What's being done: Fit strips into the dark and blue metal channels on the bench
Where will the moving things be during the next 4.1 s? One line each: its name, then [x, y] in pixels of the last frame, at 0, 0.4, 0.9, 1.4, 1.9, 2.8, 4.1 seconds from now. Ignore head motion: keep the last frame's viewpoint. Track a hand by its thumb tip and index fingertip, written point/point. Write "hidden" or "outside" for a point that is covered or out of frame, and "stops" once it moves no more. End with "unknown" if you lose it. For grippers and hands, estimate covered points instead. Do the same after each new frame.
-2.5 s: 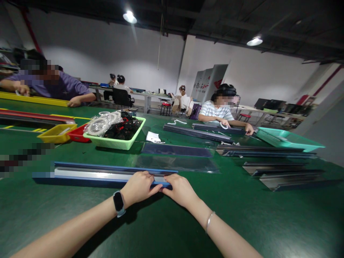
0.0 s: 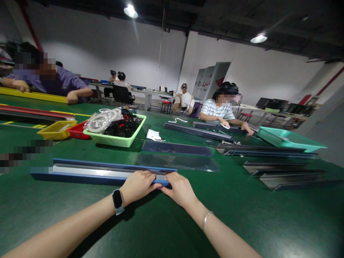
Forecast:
blue metal channel with silver interior: [109, 173] [108, 172] [109, 173] [104, 173] [103, 174] stops
right hand: [161, 188]/[166, 183] [162, 188]/[167, 182] [163, 188]/[164, 180] [159, 189]/[161, 181] [158, 189]/[157, 180] [161, 190]/[160, 183] [158, 189]/[160, 181]

